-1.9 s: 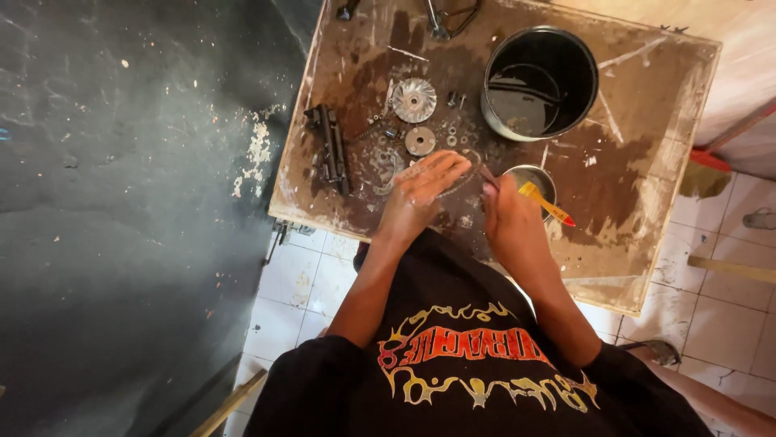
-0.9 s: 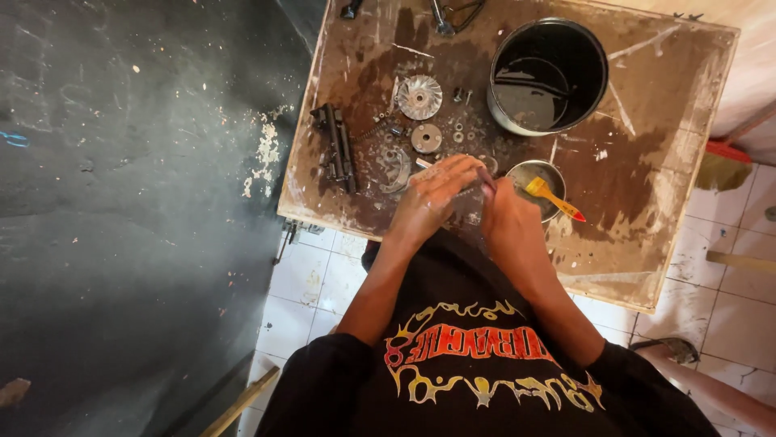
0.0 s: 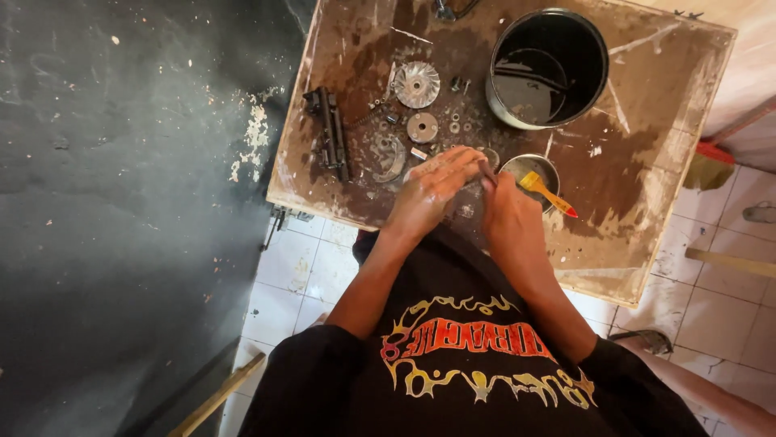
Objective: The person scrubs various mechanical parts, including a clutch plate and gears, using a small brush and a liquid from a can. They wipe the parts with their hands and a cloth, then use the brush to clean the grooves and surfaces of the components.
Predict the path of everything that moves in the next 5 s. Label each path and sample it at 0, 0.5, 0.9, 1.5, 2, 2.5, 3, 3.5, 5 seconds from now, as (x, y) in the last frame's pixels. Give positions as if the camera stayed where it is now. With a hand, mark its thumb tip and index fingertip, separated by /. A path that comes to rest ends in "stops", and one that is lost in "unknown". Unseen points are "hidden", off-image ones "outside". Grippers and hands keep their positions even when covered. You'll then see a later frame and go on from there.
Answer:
round perforated metal clutch plate: (468, 170) (472, 165) (475, 171) (476, 169) (475, 168) (471, 169) (468, 165) hidden (438, 146)
folded reddish-brown sandpaper: (487, 171) (495, 182) (496, 185) (495, 181) (489, 179) (488, 166) (479, 171) (479, 168) (469, 166)
left hand: (455, 180)/(478, 165) (454, 171)/(482, 147) (466, 177)/(489, 155) (461, 177)/(487, 156) (459, 176)/(488, 154) (457, 177)/(480, 158) (463, 165)/(481, 148) (465, 182)/(474, 172) (445, 165)/(443, 150)
right hand: (486, 183)/(495, 191) (491, 189)/(498, 190) (493, 194)/(500, 196) (491, 197)/(502, 195) (486, 199)/(495, 196) (485, 181)/(493, 188) (482, 193)/(488, 194) (482, 190)/(489, 190) (468, 166)/(490, 175)

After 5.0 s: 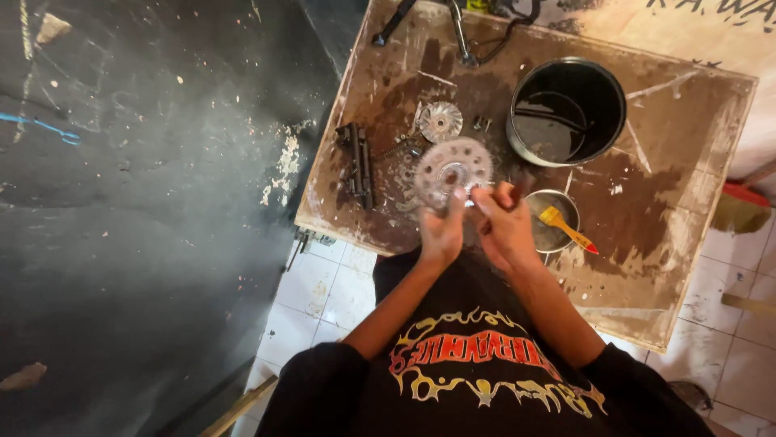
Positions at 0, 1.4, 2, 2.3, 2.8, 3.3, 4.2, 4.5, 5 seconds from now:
round perforated metal clutch plate: (453, 176) (443, 202) (436, 195) (441, 193) (447, 184) (419, 205) (451, 195) (456, 198) (454, 201)
folded reddish-brown sandpaper: (483, 194) (477, 170) (470, 171) (477, 173) (538, 182) hidden hidden hidden (529, 229)
yellow paintbrush with red tip: (566, 228) (566, 228) (566, 228) (566, 228) (566, 228) (566, 228) (622, 205) (633, 219) (628, 209)
left hand: (460, 193)/(459, 179) (447, 206)/(441, 199) (439, 201)/(438, 196) (443, 199)/(436, 189) (444, 181)/(441, 177) (410, 197)/(416, 211) (434, 182)/(457, 172) (428, 180)/(468, 173) (430, 185)/(467, 177)
right hand: (482, 195)/(503, 204) (488, 173)/(486, 159) (479, 175)/(479, 162) (475, 176)/(477, 161) (540, 188)/(544, 184) (536, 231)/(536, 230) (579, 215)/(579, 216) (598, 234)/(595, 235) (574, 233)/(574, 232)

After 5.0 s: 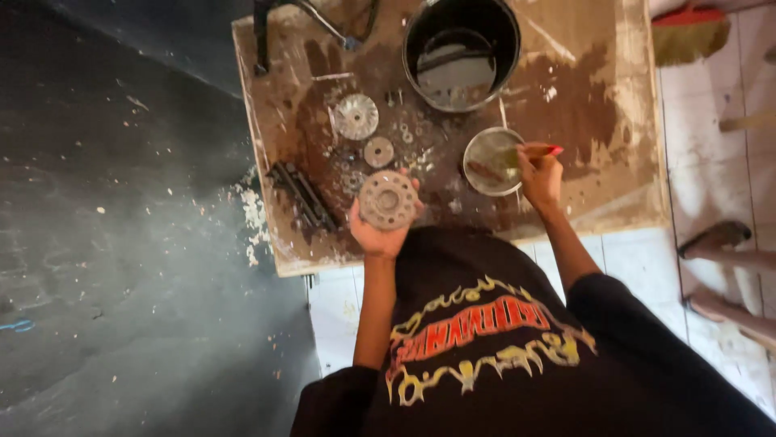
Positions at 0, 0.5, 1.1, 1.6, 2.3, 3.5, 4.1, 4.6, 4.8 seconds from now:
round perforated metal clutch plate: (387, 200) (405, 180) (376, 171) (386, 171) (368, 183) (377, 184) (365, 186) stops
yellow paintbrush with red tip: (530, 154) (431, 179) (385, 215) (404, 245) (404, 155) (430, 167) (363, 255) (377, 227) (411, 189)
left hand: (356, 197)/(386, 171) (373, 168)/(400, 142) (342, 168)/(375, 138) (344, 169)/(375, 137) (336, 179)/(353, 144) (337, 177)/(367, 150) (317, 191)/(342, 157) (308, 195)/(325, 145) (330, 190)/(359, 158)
right hand: (522, 159)/(523, 158) (415, 180)/(411, 164) (383, 200)/(368, 182) (397, 215)/(386, 201) (398, 156)/(391, 148) (406, 165)/(402, 150) (360, 228)/(351, 215) (370, 218)/(362, 206) (384, 188)/(375, 175)

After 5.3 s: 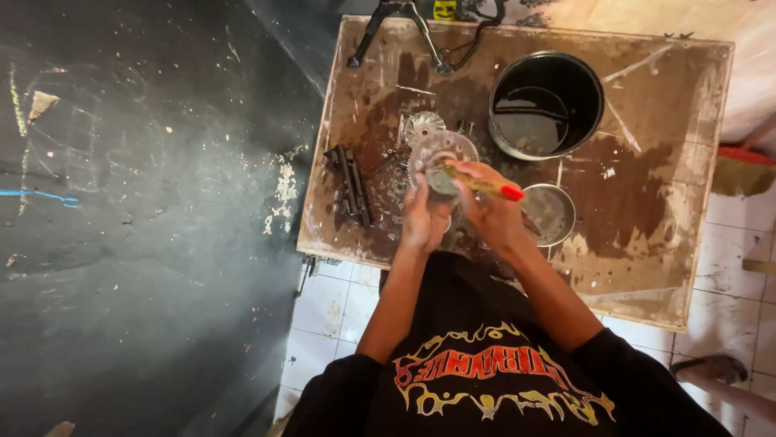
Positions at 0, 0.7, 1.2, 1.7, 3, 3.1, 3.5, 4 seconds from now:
round perforated metal clutch plate: (443, 163) (457, 189) (431, 178) (434, 191) (429, 202) (425, 203) (440, 205) (477, 214)
yellow paintbrush with red tip: (479, 182) (515, 163) (459, 224) (436, 237) (548, 216) (560, 216) (584, 220) (583, 229)
left hand: (413, 173)/(441, 163) (435, 187)/(450, 194) (420, 187)/(423, 178) (416, 198)/(431, 196) (414, 201)/(411, 200) (411, 200)/(417, 196) (430, 197)/(442, 192) (473, 207)/(469, 204)
right hand: (459, 188)/(461, 168) (502, 158)/(502, 142) (450, 221)/(447, 207) (433, 223)/(425, 210) (540, 215)/(543, 207) (551, 210)/(555, 203) (571, 215)/(574, 212) (571, 223)/(575, 217)

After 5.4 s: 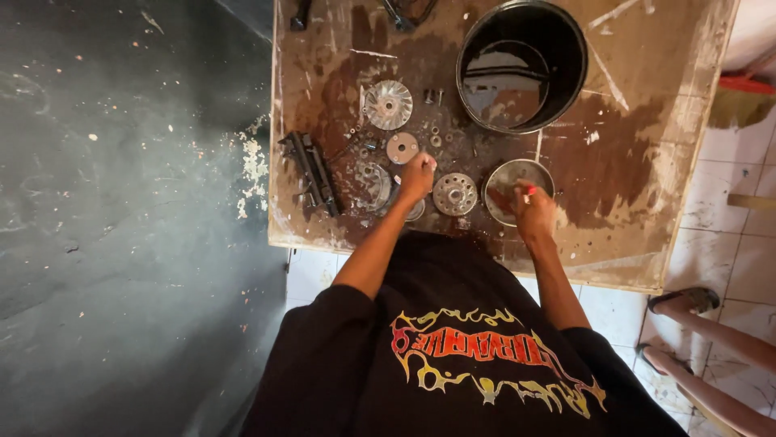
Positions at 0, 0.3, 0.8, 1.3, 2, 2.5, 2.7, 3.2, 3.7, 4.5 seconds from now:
yellow paintbrush with red tip: (525, 191) (537, 190) (541, 199) (540, 202) (538, 199) (536, 203) (534, 199) (532, 202) (519, 190) (529, 192)
handful of small dark metal parts: hidden hidden (411, 153) (410, 160) (408, 171) hidden hidden hidden hidden hidden
left hand: (429, 163)/(432, 163) (419, 165)/(422, 156) (411, 140)/(419, 146) (423, 173)/(416, 173) (406, 164)/(411, 166) (439, 182)/(418, 164) (429, 169)/(420, 152) (434, 168)/(437, 155) (421, 142)/(419, 143) (378, 141)/(376, 139)
right hand: (517, 187)/(519, 180) (525, 188)/(529, 179) (532, 196)/(535, 186) (529, 199)/(533, 188) (527, 197)/(530, 186) (527, 201)/(529, 191) (525, 198)/(527, 187) (522, 199)/(524, 188) (508, 188)/(510, 181) (521, 187)/(525, 177)

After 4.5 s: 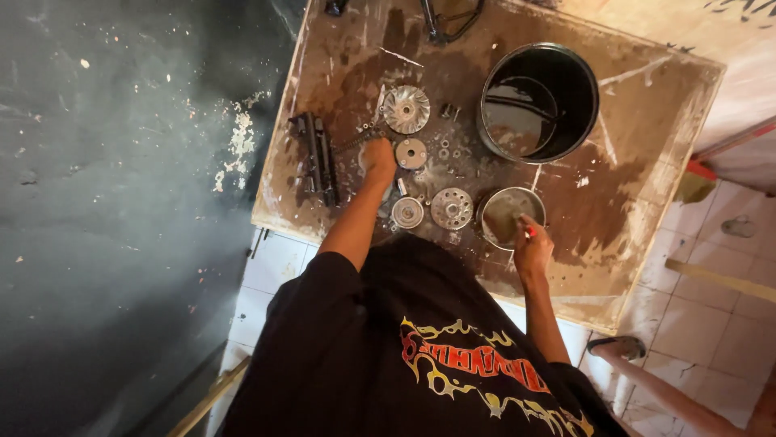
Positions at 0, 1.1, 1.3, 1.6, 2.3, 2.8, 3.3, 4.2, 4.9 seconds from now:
yellow paintbrush with red tip: (525, 228) (559, 192) (464, 187) (421, 169) (437, 146) (478, 121) (470, 127) (436, 149) (437, 144)
handful of small dark metal parts: hidden (403, 147) (422, 148) (404, 134) (424, 119) (435, 116) (436, 105) (421, 123) hidden
left hand: (386, 151)/(385, 149) (382, 127)/(413, 125) (403, 126)/(440, 113) (386, 118)/(398, 124) (411, 89)/(420, 105) (418, 94)/(435, 87) (417, 84)/(438, 73) (407, 102)/(429, 89) (424, 120)/(440, 109)
right hand: (519, 222)/(523, 214) (544, 190)/(551, 175) (453, 174)/(453, 156) (408, 170)/(407, 156) (421, 144)/(423, 130) (442, 119)/(448, 101) (444, 116)/(451, 98) (426, 133)/(428, 116) (431, 149)/(432, 138)

